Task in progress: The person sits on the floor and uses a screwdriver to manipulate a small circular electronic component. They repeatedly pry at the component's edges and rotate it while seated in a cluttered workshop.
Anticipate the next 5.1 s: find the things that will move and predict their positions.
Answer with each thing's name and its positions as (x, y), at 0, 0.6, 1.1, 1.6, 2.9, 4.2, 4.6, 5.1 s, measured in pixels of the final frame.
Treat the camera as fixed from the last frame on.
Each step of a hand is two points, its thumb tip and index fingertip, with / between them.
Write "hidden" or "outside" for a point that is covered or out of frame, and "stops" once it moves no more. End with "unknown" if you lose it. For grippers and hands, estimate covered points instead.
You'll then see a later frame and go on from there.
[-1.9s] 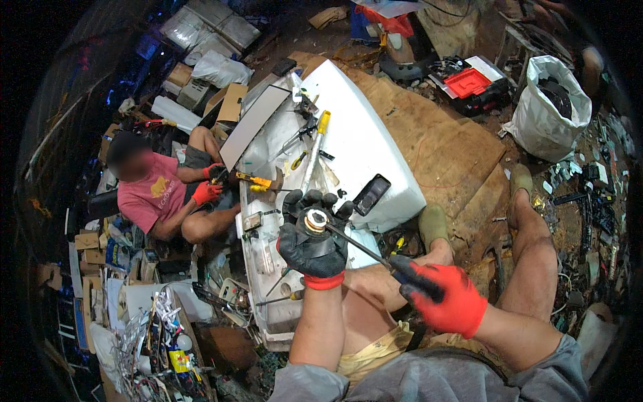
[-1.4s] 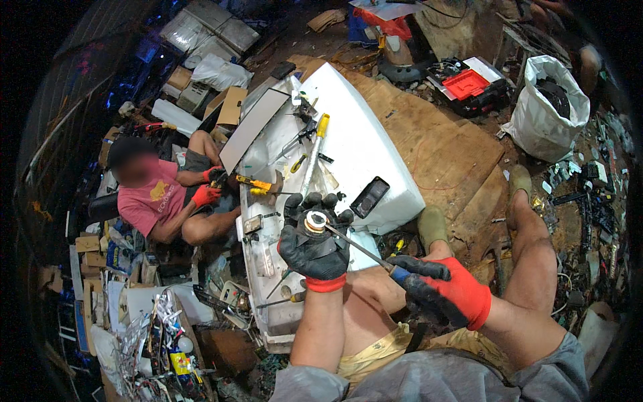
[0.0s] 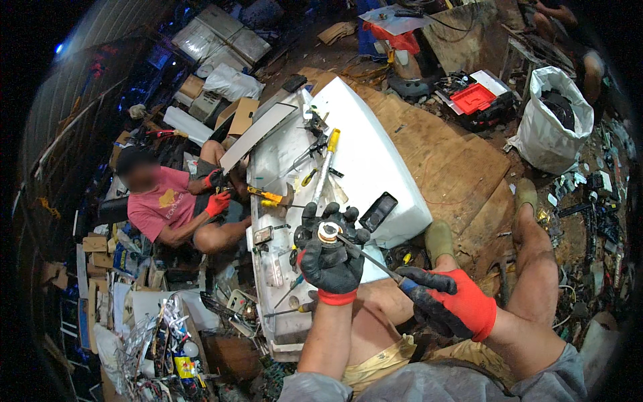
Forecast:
small round motor with copper coil: (329, 233) (331, 230) (321, 232) (328, 234) (337, 233) (390, 252) stops
long screwdriver with blue and black handle: (400, 280) (397, 277) (390, 273) (391, 275) (402, 278) (403, 228) (416, 228) (401, 245)
small white plastic coil cover: (329, 230) (332, 226) (322, 228) (329, 230) (340, 228) hidden (388, 249) hidden
left hand: (310, 245)/(311, 207) (306, 243)/(311, 207) (291, 240)/(306, 209) (312, 247)/(300, 212) (346, 242)/(311, 212) (405, 280)/(381, 229) (393, 269)/(369, 221) (408, 272)/(379, 235)
right hand: (415, 305)/(401, 277) (418, 295)/(401, 285) (414, 303)/(400, 267) (414, 307)/(403, 275) (414, 297)/(404, 277) (400, 261)/(404, 244) (400, 256)/(405, 242) (396, 268)/(399, 263)

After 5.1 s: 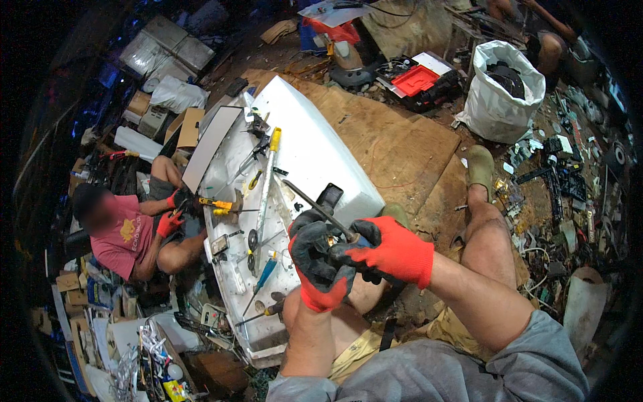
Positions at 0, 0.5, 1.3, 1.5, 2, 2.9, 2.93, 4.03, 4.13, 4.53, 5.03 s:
small round motor with copper coil: (331, 243) (323, 246) (326, 244) (326, 249) (340, 251) (344, 242) (345, 243) (350, 250) (351, 248) (345, 240) (295, 229)
long screwdriver with blue and black handle: (347, 233) (342, 233) (358, 230) (363, 236) (375, 231) (371, 236) (371, 236) (376, 246) (375, 245) (373, 235) (356, 257)
small white plastic coil cover: hidden hidden (331, 240) (333, 246) (348, 248) hidden hidden hidden hidden hidden (301, 225)
left hand: (357, 259)/(320, 226) (347, 273)/(312, 225) (306, 249)/(316, 205) (305, 254)/(319, 205) (320, 246)/(341, 204) (342, 264)/(331, 202) (341, 263)/(331, 202) (351, 270)/(340, 223) (353, 265)/(338, 220) (327, 238)/(330, 201) (266, 243)/(268, 206)
right hand: (344, 256)/(348, 252) (338, 250)/(343, 256) (345, 248)/(348, 258) (346, 248)/(352, 264) (359, 240)/(364, 255) (356, 250)/(355, 254) (355, 251)/(355, 254) (360, 262)/(362, 265) (360, 259)/(363, 258) (362, 245)/(361, 250) (376, 281)/(357, 246)

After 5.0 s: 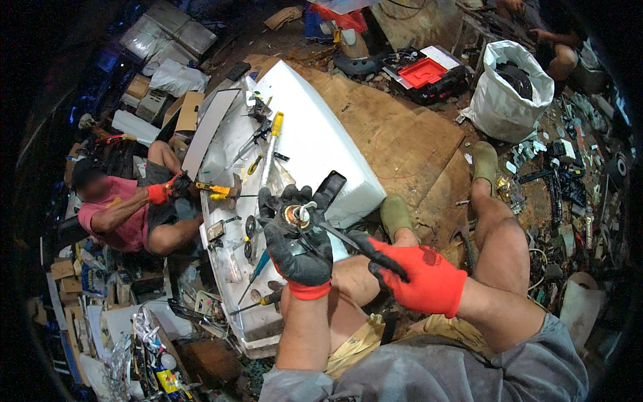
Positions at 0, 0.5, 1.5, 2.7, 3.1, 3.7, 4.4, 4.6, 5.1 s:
small round motor with copper coil: (296, 217) (299, 224) (298, 212) (304, 214) (309, 210) (303, 210) (347, 220) (353, 231) (354, 248)
long screwdriver with blue and black handle: (360, 248) (362, 274) (367, 260) (367, 265) (370, 269) (370, 260) (366, 214) (371, 223) (368, 226)
small white plastic coil cover: (303, 213) (305, 221) (307, 208) (313, 209) (317, 205) (311, 205) hidden hidden hidden
left hand: (265, 231)/(269, 192) (309, 243)/(290, 217) (310, 232)/(272, 202) (321, 230)/(273, 201) (322, 227)/(280, 202) (324, 223)/(273, 201) (319, 225)/(323, 187) (351, 234)/(345, 187) (350, 227)/(348, 194)
right hand: (380, 274)/(361, 237) (364, 280)/(344, 255) (364, 267)/(350, 279) (359, 275)/(345, 240) (360, 269)/(345, 244) (367, 259)/(352, 258) (351, 240)/(351, 200) (361, 237)/(357, 214) (371, 247)/(367, 220)

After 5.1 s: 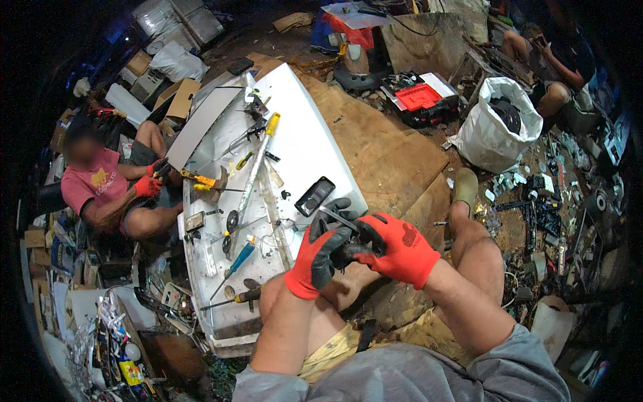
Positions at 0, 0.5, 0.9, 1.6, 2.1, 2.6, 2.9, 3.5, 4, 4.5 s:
small round motor with copper coil: (342, 251) (345, 245) (335, 225) (344, 232) (246, 217) (285, 228) (302, 228) (279, 288) (250, 318) (235, 299)
long screwdriver with blue and black handle: (358, 231) (362, 230) (360, 236) (374, 239) (433, 223) (470, 252) (542, 255) (502, 299) (514, 345) (335, 346)
left hand: (340, 231)/(340, 200) (342, 233)/(337, 198) (321, 230)/(326, 194) (345, 243)/(336, 193) (223, 213)/(237, 185) (247, 226)/(273, 181) (253, 230)/(286, 180) (228, 292)/(252, 215) (203, 329)/(209, 256) (193, 306)/(222, 253)
right hand: (358, 252)/(357, 226) (356, 241)/(359, 230) (344, 228)/(339, 236) (351, 232)/(348, 244) (415, 219)/(411, 220) (469, 235)/(464, 205) (536, 224)/(540, 217) (510, 274)/(503, 280) (515, 330)/(520, 305) (369, 376)/(351, 343)

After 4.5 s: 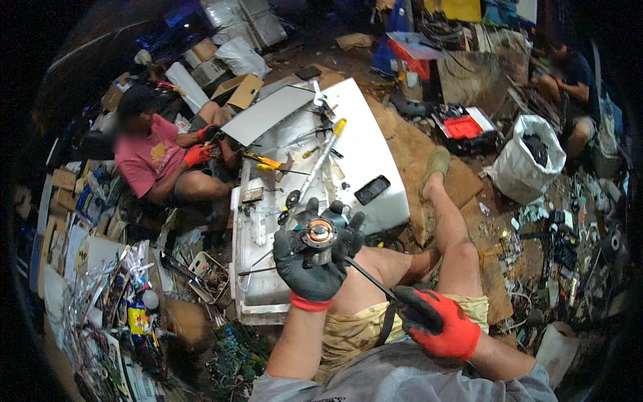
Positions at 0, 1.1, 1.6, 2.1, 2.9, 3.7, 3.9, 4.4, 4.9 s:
small round motor with copper coil: (318, 235) (354, 240) (350, 241) (352, 242) (356, 241) (358, 246) (359, 246) (352, 252) (352, 249)
long screwdriver with blue and black handle: (392, 295) (398, 278) (395, 278) (395, 277) (401, 275) (406, 293) stops
left hand: (279, 232)/(316, 196) (322, 223)/(360, 211) (325, 226)/(354, 214) (327, 228)/(355, 215) (325, 231)/(349, 211) (340, 249)/(338, 219) (348, 253)/(336, 221) (368, 260)/(335, 234) (363, 256)/(339, 236)
right hand: (415, 331)/(408, 292) (409, 309)/(407, 280) (409, 304)/(405, 282) (408, 306)/(405, 285) (414, 303)/(409, 272) (420, 312)/(412, 288) (419, 314)/(412, 290) (417, 315)/(408, 294) (414, 308)/(405, 289)

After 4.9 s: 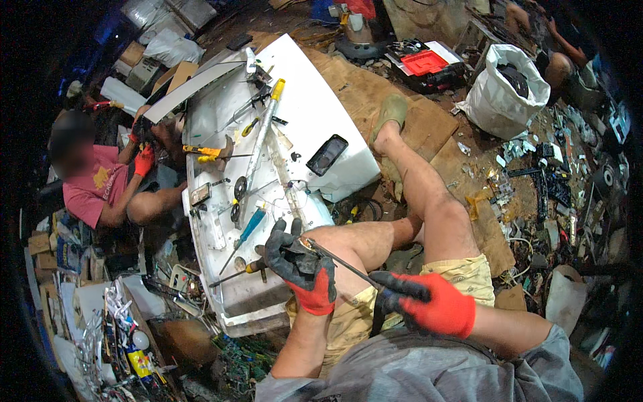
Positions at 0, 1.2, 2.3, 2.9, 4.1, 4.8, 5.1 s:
small round motor with copper coil: (305, 248) (300, 241) (317, 250) (326, 247) (321, 243) (309, 236) (309, 242)
long screwdriver with blue and black handle: (380, 287) (376, 276) (394, 266) (392, 258) (399, 260) (396, 263) (395, 268)
left hand: (321, 254)/(284, 237) (275, 251)/(281, 207) (293, 232)/(324, 213) (307, 231)/(326, 211) (281, 237)/(313, 201) (279, 235)/(313, 204) (273, 237)/(317, 208)
right hand: (397, 306)/(382, 283) (402, 305)/(386, 267) (431, 299)/(412, 272) (433, 280)/(416, 263) (426, 284)/(409, 257) (424, 289)/(404, 257) (424, 294)/(404, 262)

